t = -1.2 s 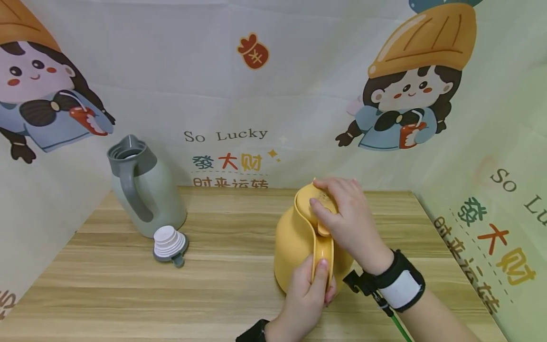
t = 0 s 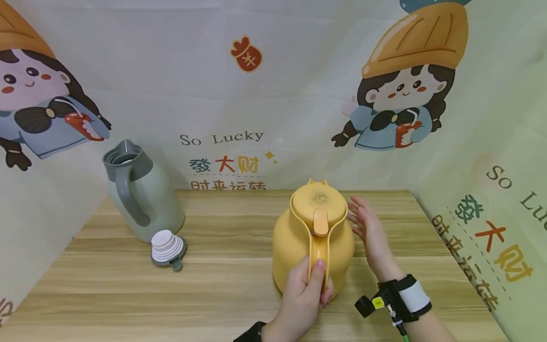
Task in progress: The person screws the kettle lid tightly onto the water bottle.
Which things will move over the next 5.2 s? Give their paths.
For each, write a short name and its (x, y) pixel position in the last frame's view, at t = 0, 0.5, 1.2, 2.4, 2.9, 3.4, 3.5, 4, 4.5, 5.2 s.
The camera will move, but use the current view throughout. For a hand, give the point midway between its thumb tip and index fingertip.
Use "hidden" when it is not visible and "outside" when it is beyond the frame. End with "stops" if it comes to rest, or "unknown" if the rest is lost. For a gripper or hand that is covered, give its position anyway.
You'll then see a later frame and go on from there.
yellow thermos kettle: (313, 245) (313, 245) (316, 246) (352, 216) (365, 193) (366, 189) (363, 189) (358, 189) stops
yellow kettle lid: (319, 204) (319, 204) (318, 205) (360, 177) (375, 153) (376, 151) (372, 151) (368, 153) stops
left hand: (316, 265) (315, 266) (321, 267) (354, 237) (368, 207) (372, 194) (370, 193) (365, 191) (367, 188) (366, 197)
right hand: (343, 198) (337, 226) (328, 255) (359, 226) (372, 202) (374, 195) (372, 195) (367, 194) stops

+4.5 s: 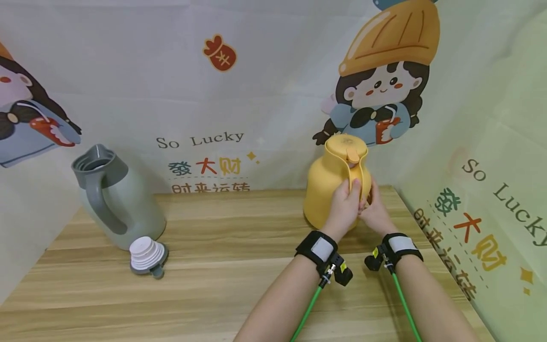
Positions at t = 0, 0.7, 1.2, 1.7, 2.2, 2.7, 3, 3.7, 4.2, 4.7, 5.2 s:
gray-green thermos kettle: (121, 199) (121, 199) (121, 199) (121, 199) (121, 199) (121, 199) (120, 197) (121, 198) (123, 195) (143, 187) (165, 187)
left hand: (348, 185) (347, 194) (334, 206) (291, 224) (188, 191) (94, 184) (106, 190) (104, 190) (98, 191) (106, 187) (128, 190)
right hand: (348, 189) (347, 193) (345, 210) (298, 245) (240, 226) (198, 193) (190, 185) (170, 194) (171, 196) (170, 197) (182, 197)

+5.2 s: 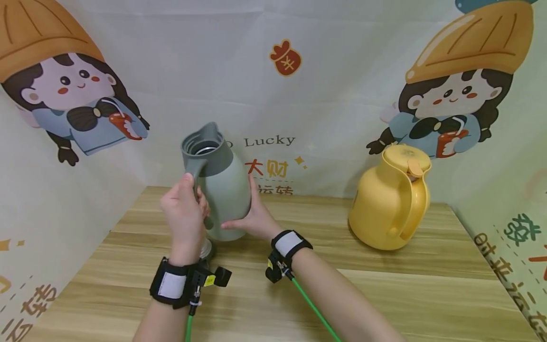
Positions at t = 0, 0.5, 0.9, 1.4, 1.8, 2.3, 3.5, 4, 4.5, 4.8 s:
gray-green thermos kettle: (220, 184) (232, 183) (255, 180) (289, 180) (311, 194) (326, 220) (332, 262) (335, 266) stops
left hand: (194, 186) (208, 187) (232, 187) (273, 191) (303, 208) (322, 235) (335, 276) (340, 285) stops
right hand: (233, 195) (242, 196) (262, 195) (293, 198) (314, 211) (328, 235) (333, 268) (336, 272) stops

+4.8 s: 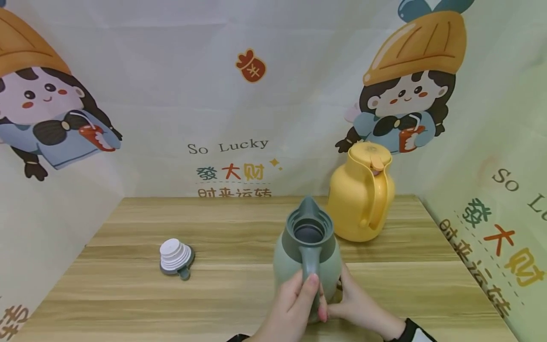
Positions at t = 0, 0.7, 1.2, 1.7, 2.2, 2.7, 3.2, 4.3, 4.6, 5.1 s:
gray lid with white stopper: (176, 256) (176, 256) (176, 256) (176, 256) (180, 256) (180, 257) (180, 260) (204, 208) (219, 191) (255, 177)
left hand: (310, 278) (269, 278) (198, 214) (185, 221) (184, 231) (184, 242) (182, 248) (197, 196) (210, 186) (242, 170)
right hand: (311, 270) (328, 260) (293, 267) (291, 262) (291, 262) (292, 263) (291, 263) (292, 263) (291, 264) (290, 267)

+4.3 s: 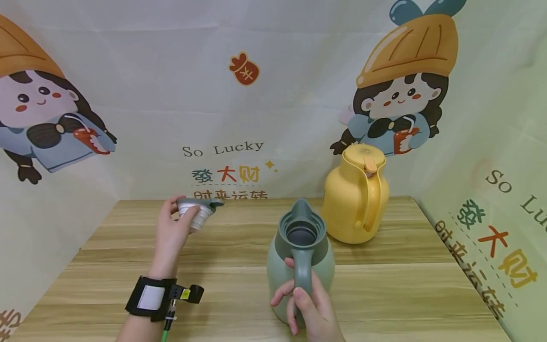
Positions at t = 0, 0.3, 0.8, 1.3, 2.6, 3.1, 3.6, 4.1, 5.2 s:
gray lid with white stopper: (196, 211) (209, 194) (239, 180) (261, 176) (303, 212) (304, 217) (304, 219) stops
left hand: (192, 198) (203, 188) (234, 173) (257, 175) (297, 214) (298, 220) (298, 222) stops

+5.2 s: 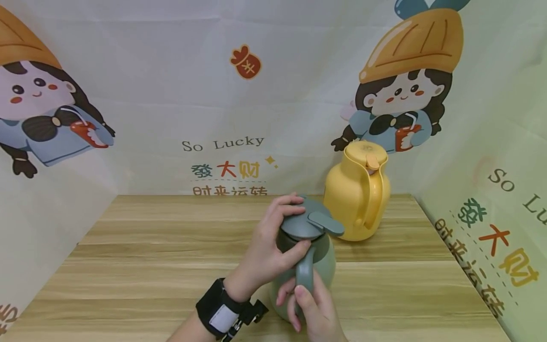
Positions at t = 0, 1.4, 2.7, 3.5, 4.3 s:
left hand: (298, 223) (333, 220) (324, 230) (309, 228) (302, 212)

